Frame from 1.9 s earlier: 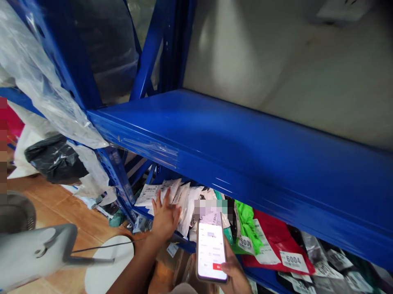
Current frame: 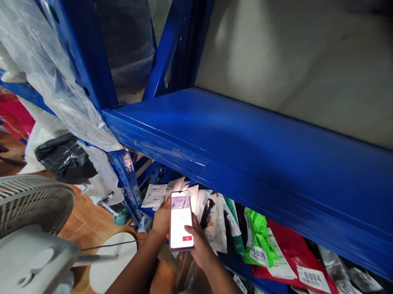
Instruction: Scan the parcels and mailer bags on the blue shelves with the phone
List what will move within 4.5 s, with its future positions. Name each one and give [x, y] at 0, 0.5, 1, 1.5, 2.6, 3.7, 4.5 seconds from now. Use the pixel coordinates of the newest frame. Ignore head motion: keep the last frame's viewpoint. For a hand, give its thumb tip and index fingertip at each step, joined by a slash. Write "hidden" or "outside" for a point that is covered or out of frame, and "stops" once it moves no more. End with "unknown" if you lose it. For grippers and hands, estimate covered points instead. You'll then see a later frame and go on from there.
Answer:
smartphone: [182, 220] [181, 221] [178, 218] [181, 220] [212, 243] [209, 240] [209, 236]
white paper-labelled mailer: [193, 194] [194, 195] [193, 195] [193, 194] [187, 203] stops
left hand: [176, 209]/[176, 202] [177, 209]/[177, 200] [175, 209]/[174, 201] [177, 210]/[176, 200] [178, 214]/[176, 204] [178, 215]/[176, 204] [179, 197]/[172, 187]
right hand: [184, 226]/[182, 210] [183, 225]/[182, 210] [180, 221]/[181, 207] [182, 237]/[182, 208] [211, 255]/[215, 229] [206, 250]/[215, 227] [213, 251]/[211, 221]

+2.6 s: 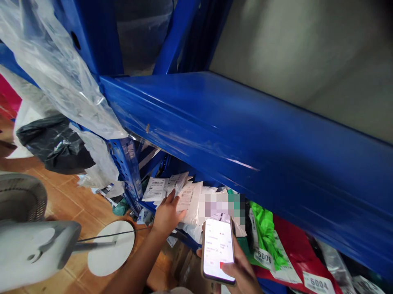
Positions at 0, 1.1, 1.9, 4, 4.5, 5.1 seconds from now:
smartphone: [219, 245] [215, 242] [216, 239] [172, 205] [172, 207] [181, 216]
left hand: [181, 211]/[178, 200] [181, 211]/[179, 200] [182, 193]/[174, 182] unknown
right hand: [220, 261]/[221, 229] [215, 255]/[220, 227] [223, 257]/[217, 221] [162, 220]/[174, 200] [163, 221]/[176, 200] [180, 237]/[188, 205]

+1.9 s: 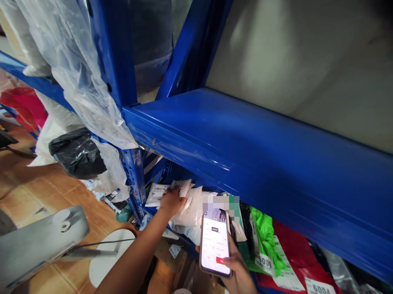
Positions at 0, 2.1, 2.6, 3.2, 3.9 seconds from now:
smartphone: [216, 240] [174, 208] [174, 210] [182, 219] [209, 236]
small white mailer bag: [181, 188] hidden hidden [173, 191] [176, 185]
right hand: [221, 256]/[216, 224] [165, 221]/[176, 204] [165, 222]/[178, 204] [181, 237]/[189, 208] [206, 245]/[213, 222]

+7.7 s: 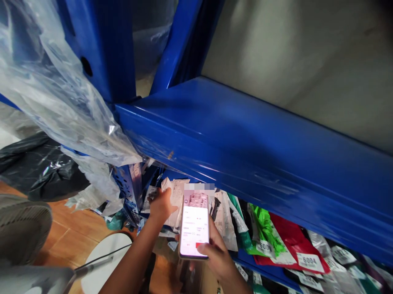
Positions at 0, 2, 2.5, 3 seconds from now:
smartphone: [195, 224] [167, 227] [173, 226] [187, 226]
right hand: [196, 246]/[199, 208] [169, 238]/[172, 210] [174, 253]/[176, 211] [188, 253]/[190, 213]

